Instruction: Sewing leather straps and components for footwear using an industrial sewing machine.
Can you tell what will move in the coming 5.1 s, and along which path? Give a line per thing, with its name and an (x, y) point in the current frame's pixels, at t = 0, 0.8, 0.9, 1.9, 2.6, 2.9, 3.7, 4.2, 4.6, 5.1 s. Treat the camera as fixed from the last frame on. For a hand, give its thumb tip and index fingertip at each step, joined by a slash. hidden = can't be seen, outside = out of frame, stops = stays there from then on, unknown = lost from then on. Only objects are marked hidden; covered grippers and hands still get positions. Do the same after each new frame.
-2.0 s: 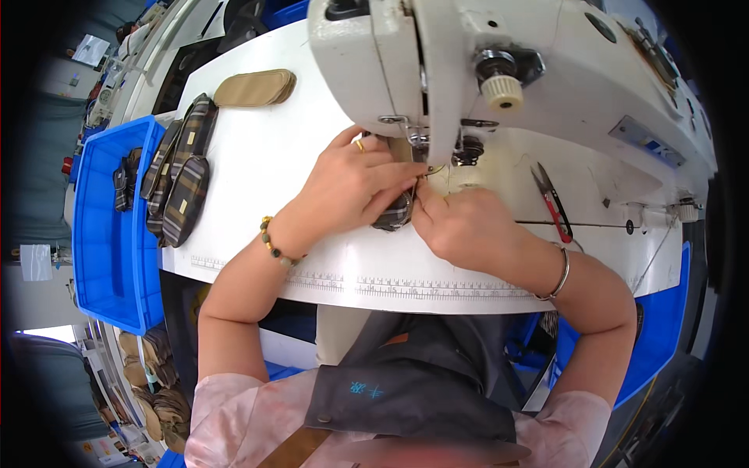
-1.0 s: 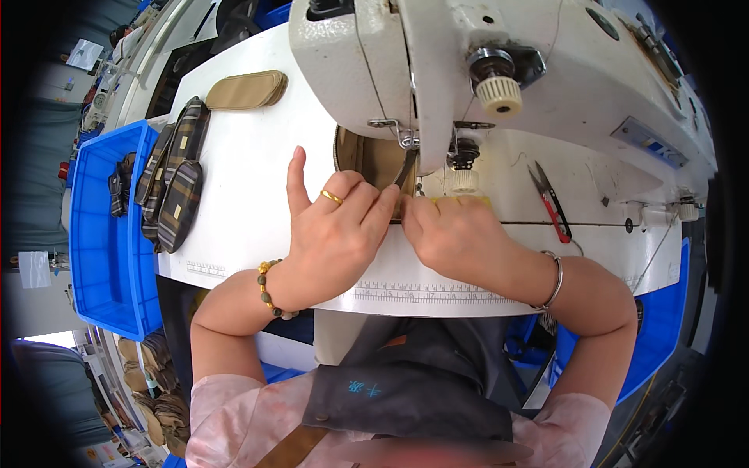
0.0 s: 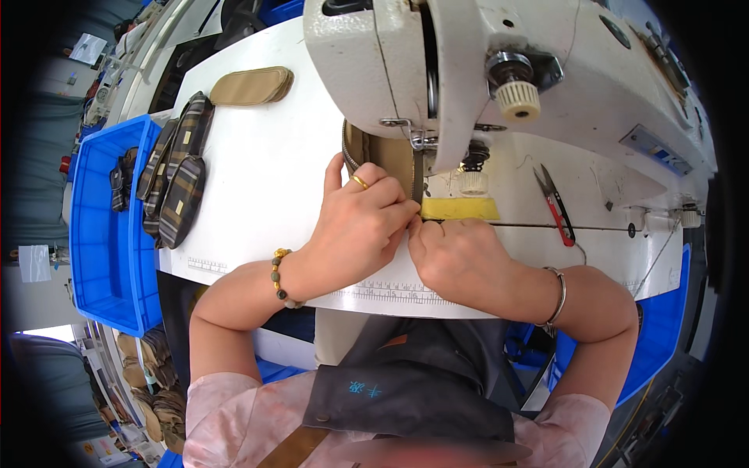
plaid pouch with tan lining: (384, 157) (371, 135) (374, 135) (351, 129) (349, 125) (343, 122) (342, 119) (336, 112) (334, 120) (329, 130)
left hand: (401, 221)/(408, 214) (380, 180)/(399, 165) (385, 181)/(404, 169) (393, 186)/(410, 175) (386, 182)/(408, 166) (389, 179)/(407, 164) (378, 170)/(387, 161) (387, 174)/(394, 166) (385, 176)/(397, 165) (391, 177)/(400, 164)
right hand: (428, 247)/(420, 227) (433, 216)/(436, 212) (434, 216)/(437, 213) (432, 212)/(421, 193) (437, 204)/(420, 182) (438, 203)/(439, 199) (449, 204)/(449, 199) (435, 181)/(418, 160) (442, 196)/(436, 188) (448, 186)/(426, 162)

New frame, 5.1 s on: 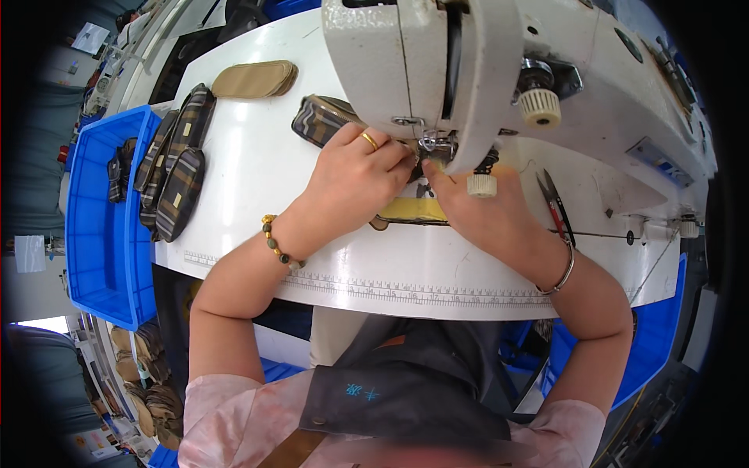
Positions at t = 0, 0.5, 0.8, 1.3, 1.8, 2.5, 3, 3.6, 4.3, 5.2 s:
plaid pouch with tan lining: (337, 126) (326, 152) (333, 142) (331, 150) (328, 140) (333, 234) (643, 341) (599, 378) stops
tan oval fabric panel: (254, 80) (254, 80) (254, 80) (254, 80) (254, 80) (254, 80) (254, 80) (252, 79) (251, 79) (292, 181)
left hand: (395, 176)/(404, 163) (393, 180)/(407, 163) (397, 183)/(411, 169) (402, 183)/(416, 169) (402, 170)/(411, 156) (385, 275)/(404, 265) (284, 96)/(283, 92) (279, 85)/(267, 84) (288, 83)/(278, 86) (213, 139)/(197, 132)
right hand: (451, 187)/(430, 163) (453, 194)/(462, 189) (460, 197)/(472, 194) (454, 205)/(458, 201) (451, 197)/(445, 182) (406, 239)/(400, 241) (645, 386)/(652, 364) (483, 419)/(482, 388) outside/(412, 446) (443, 454)/(431, 440)

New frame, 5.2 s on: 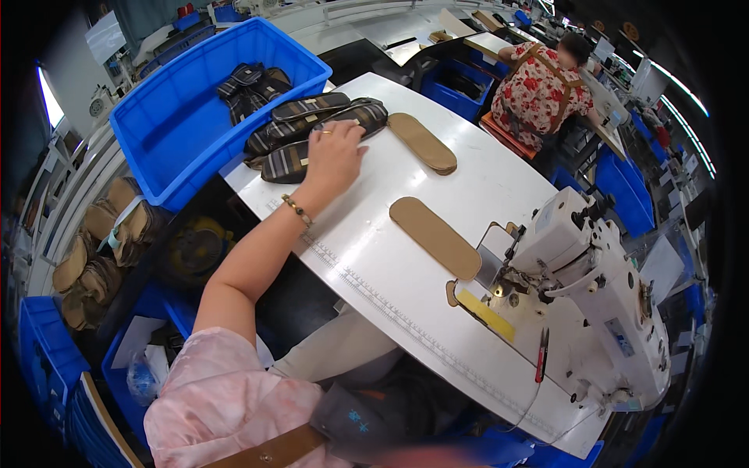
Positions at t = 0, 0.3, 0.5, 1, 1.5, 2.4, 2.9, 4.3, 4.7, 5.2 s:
dark plaid pouch with label: (302, 161) (316, 179) (375, 270) (405, 354) (371, 364) (387, 291) (435, 274) (427, 284) (428, 278) (427, 287)
tan oval fabric panel: (435, 238) (435, 238) (435, 238) (435, 238) (435, 238) (444, 259) (455, 296) hidden (459, 301) (421, 240)
left hand: (365, 150)/(360, 133) (336, 157)/(334, 153) (385, 254)/(384, 246) (415, 348)/(414, 341) (399, 349)/(385, 353) (443, 290)/(425, 288) (487, 282)/(470, 283) (467, 281)/(472, 282) (467, 280)/(468, 284) (472, 290)/(473, 284)
right hand: outside/(416, 464) (421, 466)/(408, 447) (443, 355)/(437, 333) (435, 360)/(434, 355) (402, 373)/(401, 372) (462, 311)/(462, 295) (456, 325)/(458, 313) (462, 328)/(466, 325) (475, 312)/(477, 305) (470, 324)/(473, 311)

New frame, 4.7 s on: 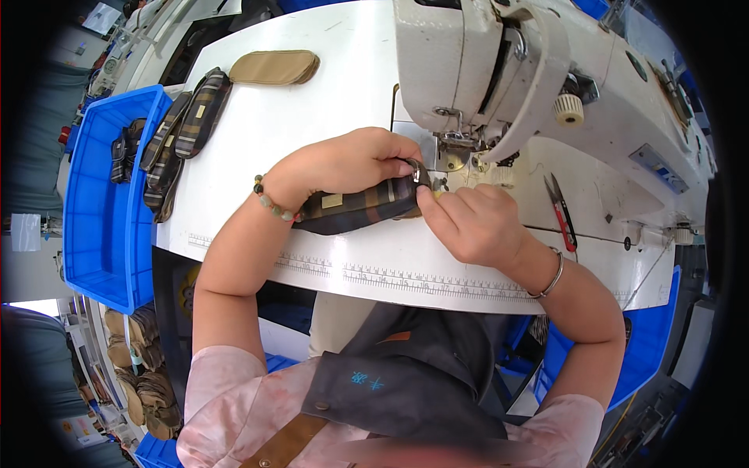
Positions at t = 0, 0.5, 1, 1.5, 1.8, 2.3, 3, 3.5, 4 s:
dark plaid pouch with label: (357, 204) (366, 211) (369, 213) (370, 215) (370, 214) (372, 173) (373, 169) stops
tan oval fabric panel: (398, 215) (304, 179) (305, 178) (307, 178) (308, 177) (315, 158) (324, 134) (323, 132) hidden
left hand: (408, 174)/(416, 175) (422, 181)/(421, 172) (422, 174)/(419, 166) (419, 172)/(418, 165) (414, 167)/(415, 164) (423, 131)/(439, 118) (428, 132)/(445, 116) (429, 124)/(446, 108) (400, 154)/(407, 130)
right hand: (439, 206)/(434, 199) (447, 220)/(440, 204) (453, 222)/(442, 201) (458, 225)/(440, 197) (455, 224)/(438, 195) (462, 184)/(446, 157) (462, 181)/(447, 156) (460, 182)/(448, 160) (456, 196)/(458, 195)

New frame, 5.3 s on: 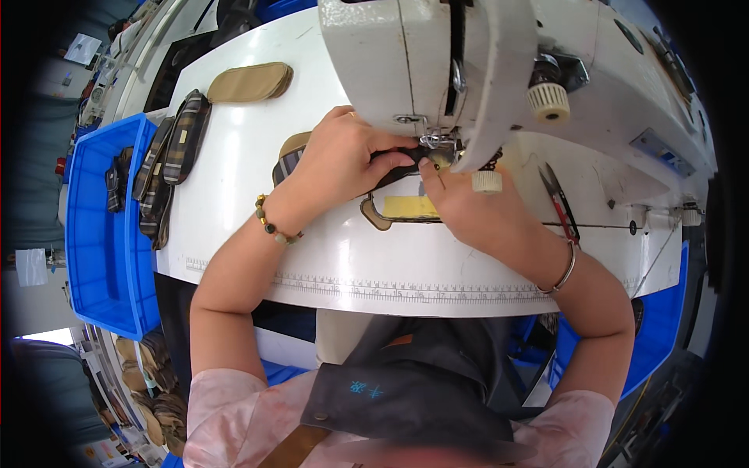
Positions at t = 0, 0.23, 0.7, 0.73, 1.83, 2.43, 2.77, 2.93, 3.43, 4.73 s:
dark plaid pouch with label: (351, 173) (352, 172) (354, 193) (354, 198) (359, 215) (366, 216) (380, 217) (387, 221) (391, 221) (388, 194)
tan oval fabric panel: (296, 145) (297, 143) (292, 161) (293, 165) hidden (320, 233) (343, 242) (353, 245) (367, 202) (422, 194)
left hand: (405, 163)/(407, 146) (402, 160)/(403, 144) (404, 158)/(403, 140) (404, 157)/(403, 139) (417, 153)/(397, 135) (406, 158)/(402, 140) (405, 154)/(399, 136) (407, 154)/(400, 138) (409, 151)/(399, 141) (372, 258)/(404, 215)
right hand: (445, 186)/(427, 162) (450, 197)/(430, 164) (456, 197)/(435, 175) (455, 197)/(435, 174) (426, 223)/(419, 205) (429, 220)/(425, 208) (433, 216)/(439, 210) (437, 214)/(447, 211) (424, 268)/(436, 252) (433, 268)/(431, 248)

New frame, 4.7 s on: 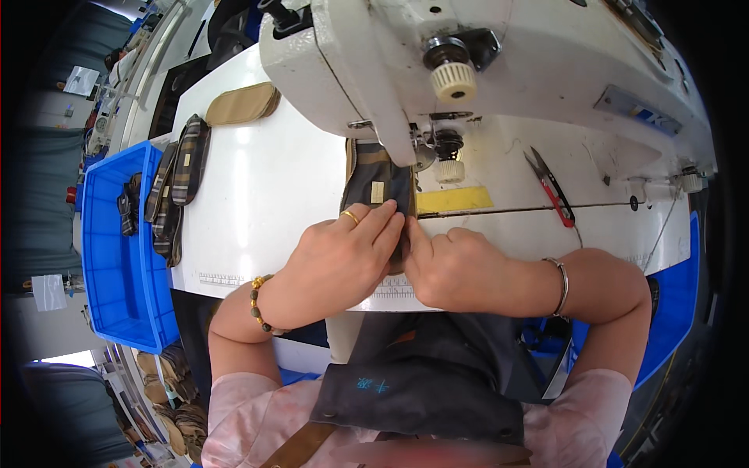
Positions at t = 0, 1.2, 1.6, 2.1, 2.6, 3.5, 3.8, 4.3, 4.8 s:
dark plaid pouch with label: (378, 197) (370, 157) (379, 175) (378, 169) (375, 148) (394, 157) (394, 158) (391, 154) (395, 169)
tan oval fabric panel: (411, 193) hidden hidden hidden hidden (396, 183) (399, 184) (397, 182) hidden
left hand: (368, 258)/(394, 214) (397, 200)/(404, 184) (373, 224)/(397, 193) (393, 228)/(409, 200) (397, 200)/(405, 180) (376, 169)/(382, 156) (379, 167)/(385, 156) (378, 162)/(379, 154) (394, 182)/(394, 161)
right hand: (430, 264)/(425, 244) (418, 246)/(413, 226) (420, 243)/(420, 228) (423, 257)/(415, 239) (420, 240)/(417, 221) (417, 173)/(431, 174) (425, 169)/(422, 165) (420, 167)/(423, 165) (423, 172)/(416, 164)

